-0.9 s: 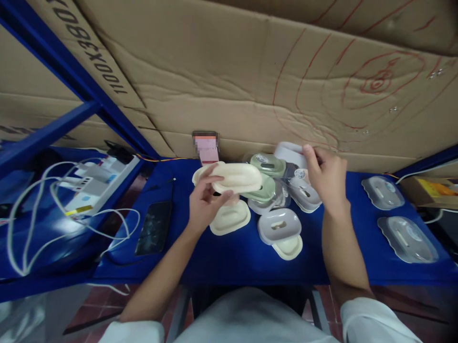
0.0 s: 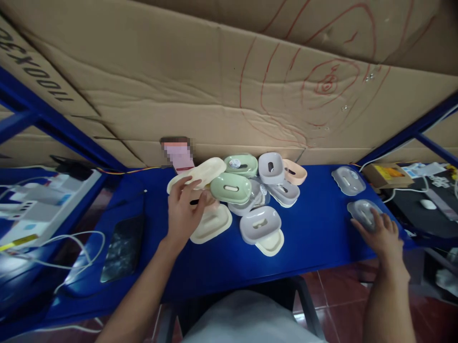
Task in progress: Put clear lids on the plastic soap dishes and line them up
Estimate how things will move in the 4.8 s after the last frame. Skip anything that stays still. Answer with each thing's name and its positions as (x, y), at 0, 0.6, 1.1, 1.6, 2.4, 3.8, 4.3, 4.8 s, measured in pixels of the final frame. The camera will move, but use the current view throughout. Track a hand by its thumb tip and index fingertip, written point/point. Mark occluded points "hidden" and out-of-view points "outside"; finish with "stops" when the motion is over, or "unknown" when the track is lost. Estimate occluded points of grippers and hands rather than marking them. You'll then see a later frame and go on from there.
cream soap dish base: (205, 172) (184, 181) stops
clear lid with sticker: (366, 213) (259, 249) (273, 165) stops
grey slotted soap tray: (366, 216) (259, 255) (224, 258) (270, 229) (229, 163) stops
cream soap dish base: hidden hidden hidden (249, 256) (256, 203) (223, 225) (198, 232) (198, 232)
clear lid with sticker: (348, 179) (348, 179) (348, 179) (348, 179) (348, 179) (288, 240) (243, 257) hidden
grey slotted soap tray: (348, 182) (348, 182) (348, 182) (348, 182) (348, 182) (286, 243) (239, 260) (226, 264)
left hand: (206, 193)/(203, 182) (269, 288)/(237, 225) (226, 269)/(194, 234) (256, 265)/(229, 223) (242, 250)/(211, 213) (216, 247)/(219, 240) (228, 289)/(207, 247) (237, 296)/(216, 245)
right hand: (354, 219)/(373, 206) (270, 280)/(271, 242) (270, 183)/(267, 160) (278, 246)/(268, 227) (257, 223)/(250, 207) (289, 263)/(301, 231) (243, 297)/(250, 246) unknown

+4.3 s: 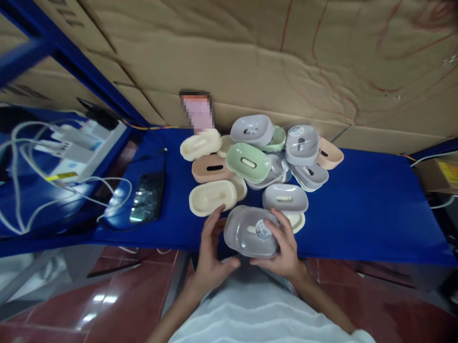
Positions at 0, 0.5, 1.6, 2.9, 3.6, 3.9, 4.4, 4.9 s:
cream soap dish base: (213, 197) (213, 197) (212, 199) (240, 225) hidden hidden hidden hidden
clear lid with sticker: (254, 231) hidden (319, 212) stops
grey slotted soap tray: (251, 233) (230, 232) (352, 210) (349, 213) stops
grey slotted soap tray: (285, 198) (285, 198) (285, 198) (281, 211) (236, 226) (237, 224) (244, 226) (241, 222)
clear lid with sticker: (279, 171) (279, 171) (279, 171) (279, 171) (279, 171) (279, 171) (279, 171) (283, 182)
left hand: (236, 257)/(219, 213) (244, 265)/(228, 213) (206, 219)/(206, 213) (228, 242)/(233, 236) (228, 244)/(236, 234) (229, 242)/(237, 231) (237, 239)/(238, 228) (236, 237)/(236, 219)

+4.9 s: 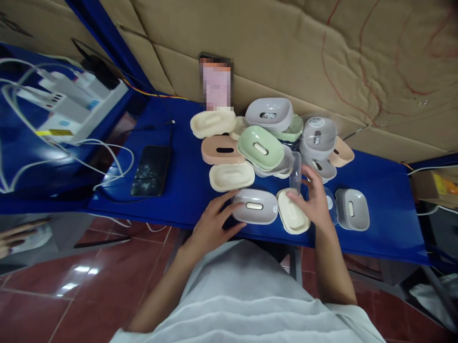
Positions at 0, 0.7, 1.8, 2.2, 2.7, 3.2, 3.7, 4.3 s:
grey slotted soap tray: (353, 209) (353, 209) (353, 209) (355, 206) (350, 198) (355, 190) (269, 205) (269, 210)
grey slotted soap tray: (255, 207) (251, 208) (387, 216) stops
cream soap dish base: (292, 212) (292, 212) (292, 212) (282, 209) (282, 206) (279, 208) hidden hidden
clear lid with sticker: (296, 173) (253, 205) (388, 213) stops
left hand: (242, 221)/(243, 205) (241, 223)/(242, 201) (269, 223)/(288, 218) (252, 224)/(266, 221) (258, 221)/(269, 210) (259, 224)/(270, 210) (250, 220)/(265, 212) (253, 226)/(260, 215)
right hand: (285, 194)/(299, 168) (260, 226)/(250, 212) (373, 218)/(394, 211) (343, 217)/(350, 208) (349, 210)/(346, 207) (340, 200)/(348, 196) (268, 227)/(263, 218) (311, 217)/(326, 202)

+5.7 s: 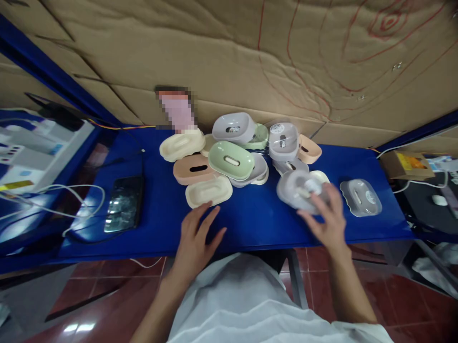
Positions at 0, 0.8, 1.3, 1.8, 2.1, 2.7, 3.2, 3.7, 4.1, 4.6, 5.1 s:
clear lid with sticker: (283, 137) (283, 137) (283, 137) (283, 137) (283, 137) (280, 137) (263, 193) (240, 208) (239, 212) (251, 211) (301, 187)
clear lid with sticker: (301, 190) (333, 158) stops
grey slotted soap tray: (300, 192) (333, 161) stops
cream soap dish base: (320, 178) (316, 183) (321, 188) stops
cream soap dish base: (209, 191) (239, 212) (239, 212) hidden hidden hidden hidden hidden hidden hidden hidden
grey slotted soap tray: (255, 171) (255, 171) (255, 176) (239, 209) (239, 211) (240, 212) (238, 213) (239, 214) (238, 215) (249, 215) (301, 190)
left hand: (222, 226)/(220, 206) (231, 228)/(236, 224) (232, 229)/(237, 222) (230, 230)/(238, 217) (232, 230)/(239, 221) (233, 231)/(240, 221) (232, 230)/(232, 212) (233, 230)/(231, 207) (232, 228)/(230, 216) (232, 232)/(231, 214) (229, 227)/(233, 214)
right hand: (300, 209)/(309, 192) (313, 174)/(309, 163) (263, 185)/(258, 180) (246, 230)/(237, 224) (261, 217)/(253, 208) (268, 149)/(278, 123) (261, 209)/(267, 190) (242, 230)/(237, 215) (254, 230)/(241, 221) (265, 229)/(263, 206) unknown

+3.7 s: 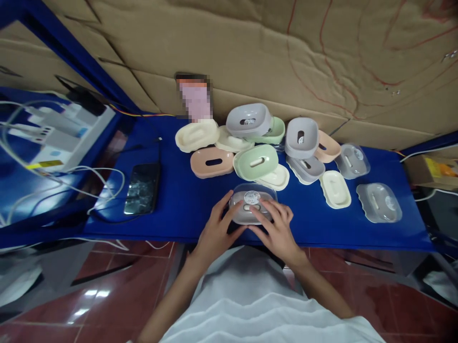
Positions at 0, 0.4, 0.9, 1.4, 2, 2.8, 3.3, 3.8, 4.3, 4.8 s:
clear lid with sticker: (253, 203) (251, 206) (263, 207) (318, 187) (381, 164) stops
grey slotted soap tray: (251, 209) (250, 209) (262, 211) (318, 190) (380, 167) stops
cream soap dish base: (275, 177) (275, 177) (275, 177) (275, 177) (275, 177) (267, 189) (254, 195) hidden hidden hidden
grey slotted soap tray: (306, 167) (306, 167) (306, 167) (306, 167) (308, 169) (309, 196) (283, 201) (267, 195) (259, 203) (257, 199)
cream soap dish base: hidden hidden hidden hidden hidden (312, 217) (316, 208) stops
left hand: (243, 224)/(243, 202) (241, 222)/(240, 210) (242, 226)/(242, 208) (239, 221)/(244, 208) (242, 220)/(248, 210) (262, 204)/(271, 195) (250, 213)/(252, 196) (255, 212)/(260, 195) (243, 218)/(249, 207) (244, 214)/(249, 206)
right hand: (252, 224)/(248, 209) (263, 226)/(252, 216) (274, 226)/(275, 204) unknown

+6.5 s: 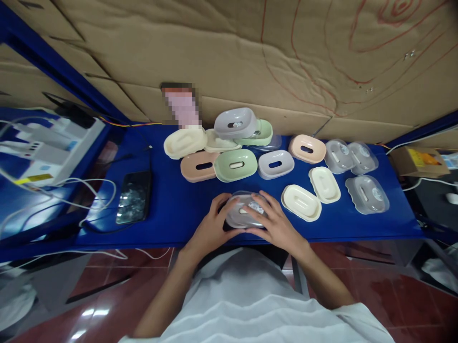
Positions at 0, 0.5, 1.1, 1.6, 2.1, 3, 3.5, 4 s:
grey slotted soap tray: (276, 164) (276, 164) (276, 164) (276, 164) (276, 164) (276, 164) (268, 182) (238, 200)
grey slotted soap tray: (245, 212) (248, 214) (258, 213) (399, 176) (393, 193) stops
cream soap dish base: (301, 202) (301, 202) (301, 202) (301, 202) (301, 202) (251, 212) (243, 204) hidden
clear lid with sticker: (247, 209) (249, 210) (260, 209) (401, 173) (395, 191) stops
left hand: (242, 227)/(239, 198) (242, 229)/(243, 198) (241, 226)/(241, 198) (240, 221)/(244, 202) (240, 218)/(245, 205) (242, 230)/(240, 218) (235, 221)/(236, 199) (232, 218)/(238, 205)
right hand: (247, 231)/(241, 210) (250, 231)/(242, 215) (262, 230)/(260, 205) (385, 183)/(414, 174) (407, 200)/(417, 185) (305, 191)/(308, 173) (278, 200)/(272, 189) (252, 219)/(241, 211)

